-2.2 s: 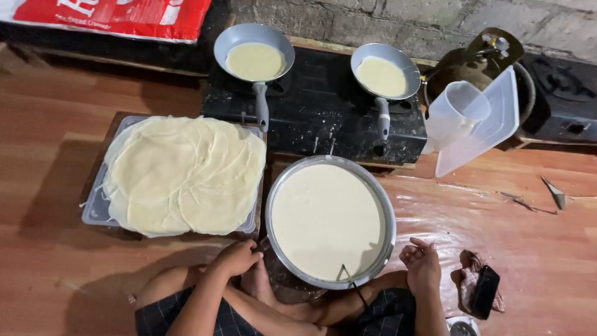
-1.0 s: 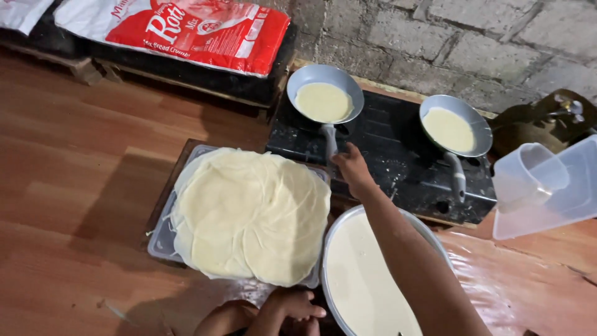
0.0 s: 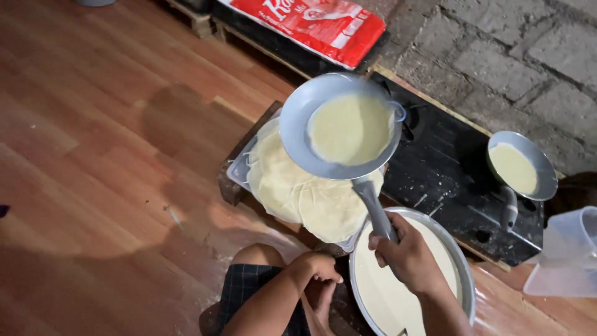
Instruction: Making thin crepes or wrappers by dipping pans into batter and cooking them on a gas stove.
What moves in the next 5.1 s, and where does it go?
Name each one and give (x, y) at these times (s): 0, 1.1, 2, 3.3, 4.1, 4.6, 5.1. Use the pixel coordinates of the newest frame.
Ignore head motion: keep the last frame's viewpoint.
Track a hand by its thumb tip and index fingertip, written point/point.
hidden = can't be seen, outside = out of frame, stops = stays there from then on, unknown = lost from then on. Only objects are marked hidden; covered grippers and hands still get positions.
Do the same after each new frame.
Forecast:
grey frying pan: (340, 126) (404, 103) (389, 98) (389, 98) (389, 98) (389, 98) (381, 93)
grey frying pan with white-banded handle: (522, 165) (522, 165) (522, 163) (426, 133) (526, 167) (531, 171) (531, 171)
thin round crepe: (351, 129) (285, 162) (285, 162) hidden hidden hidden hidden
thin round crepe: (513, 168) (513, 168) (521, 165) (279, 182) stops
left hand: (342, 281)/(325, 281) (352, 272)/(338, 262) (346, 283)/(344, 273) (345, 289)/(337, 269) (351, 285)/(336, 267) (352, 277)/(342, 274) (434, 151)/(425, 140)
right hand: (373, 242)/(373, 234) (404, 142)/(404, 143) (494, 212)/(496, 211) (431, 245)/(447, 223) (514, 207)/(514, 209) outside outside

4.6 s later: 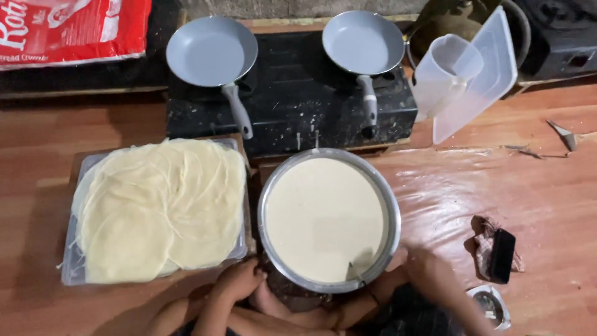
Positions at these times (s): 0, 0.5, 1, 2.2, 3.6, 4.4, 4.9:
grey frying pan: (212, 52) (202, 59) (174, 49) (286, 189) (335, 216) (346, 220) (224, 71)
long metal ladle with black handle: (366, 285) (373, 279) (396, 271) (422, 282) (445, 290) (423, 266) (377, 266)
left hand: (265, 273)/(257, 275) (241, 109)/(228, 101) (243, 125)/(236, 131) (281, 329)/(268, 313) (311, 318)/(308, 311) outside (246, 149)/(238, 144)
right hand: (408, 261)/(406, 248) (376, 293)/(372, 283) (424, 323)/(419, 307) (461, 301)/(450, 289) outside outside unknown

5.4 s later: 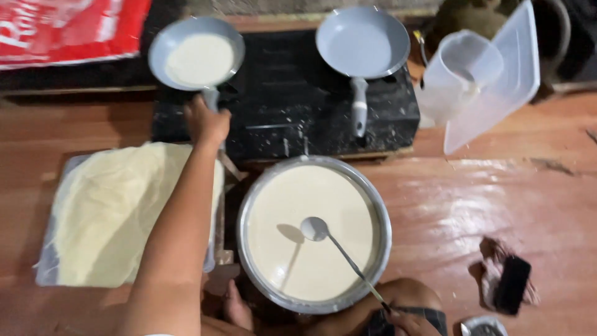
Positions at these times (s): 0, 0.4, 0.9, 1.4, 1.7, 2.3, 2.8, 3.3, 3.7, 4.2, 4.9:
grey frying pan with white-banded handle: (363, 42) (362, 46) (275, 122) (216, 181) (227, 206) (331, 248) (289, 247) (288, 236) (298, 243) (348, 192) (358, 49)
long metal ladle with black handle: (361, 274) (340, 289) (388, 293) (352, 298) (349, 306) outside outside outside (379, 333) outside (361, 308)
left hand: (226, 107)/(208, 99) (370, 102)/(366, 108) (259, 249)/(256, 244) (206, 335)/(198, 324) outside/(198, 325) outside/(261, 334) outside outside/(252, 329) outside (255, 319)/(256, 274) (367, 104)/(362, 106)
right hand: (379, 318)/(380, 309) (387, 270)/(387, 264) (415, 318)/(410, 308) (381, 316)/(374, 306) (385, 333)/(382, 314) outside outside outside outside outside outside

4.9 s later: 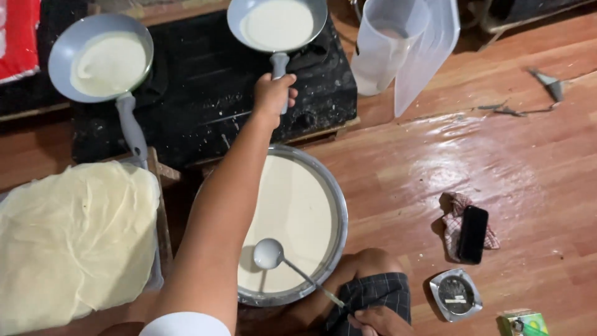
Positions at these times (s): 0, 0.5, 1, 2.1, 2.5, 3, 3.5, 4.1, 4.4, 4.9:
long metal ladle with black handle: (319, 287) (308, 269) (298, 279) (322, 285) (286, 264) (303, 277) (289, 304) (293, 272) (283, 290) (289, 292)
left hand: (292, 77)/(288, 80) (287, 202)/(277, 203) outside (187, 321)/(187, 300) (190, 317)/(189, 301) (195, 312)/(194, 299) (196, 313)/(193, 294) (197, 310)/(193, 288) (195, 311)/(192, 289) (195, 313)/(192, 293)
right hand: (363, 327)/(354, 313) (334, 308)/(322, 303) (302, 308)/(301, 295) (323, 282)/(318, 273) (289, 266)/(284, 258) (311, 282)/(313, 279) (295, 325)/(297, 315) (299, 286)/(300, 287) (293, 295)/(292, 295) (298, 297)/(296, 298)

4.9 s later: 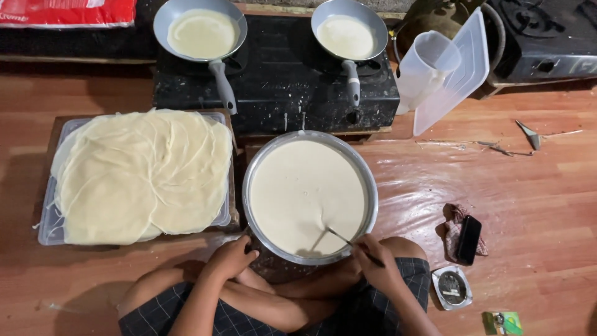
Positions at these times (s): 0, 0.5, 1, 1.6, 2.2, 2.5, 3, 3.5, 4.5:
long metal ladle with black handle: (348, 242) (346, 256) (347, 256) (374, 233) (383, 228) (383, 229) (382, 231) (374, 233) (381, 232)
left hand: (258, 252)/(248, 239) (256, 257)/(250, 252) (251, 253)/(245, 259) (258, 250)/(251, 247) (260, 250)/(249, 241) (258, 247)/(251, 243) (257, 247)/(246, 249) (259, 251)/(254, 244) (254, 250)/(247, 238)
right hand: (355, 246)/(353, 247) (347, 266)/(347, 258) (354, 272)/(350, 255) (382, 223)/(380, 215) (390, 219)/(384, 212) (390, 219)/(382, 212) (388, 220)/(381, 215) (378, 222)/(372, 217) (386, 220)/(381, 214)

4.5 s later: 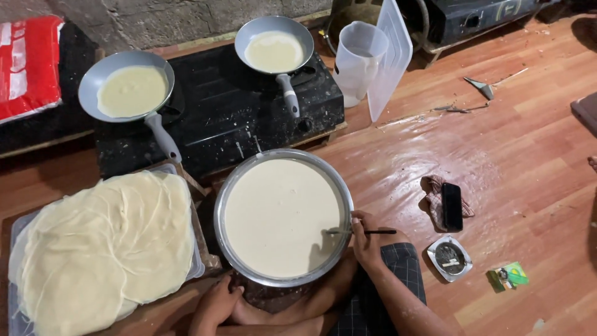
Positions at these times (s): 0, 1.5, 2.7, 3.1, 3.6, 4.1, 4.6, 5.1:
long metal ladle with black handle: (355, 231) (354, 232) (350, 234) (349, 234) (342, 245) (330, 214) (332, 217) (327, 221)
left hand: (241, 287)/(233, 276) (242, 286)/(232, 287) (241, 283)/(228, 273) (233, 289)/(224, 281) (229, 296)/(222, 299) (227, 298)/(219, 296) (227, 298)/(220, 299) (231, 294)/(221, 294)
right hand: (356, 218)/(351, 213) (355, 219)/(348, 220) (352, 220)/(344, 222) (349, 220)/(343, 224) (344, 237)/(338, 233) (333, 212)/(333, 221) (330, 218)/(332, 223) (328, 222)/(328, 226)

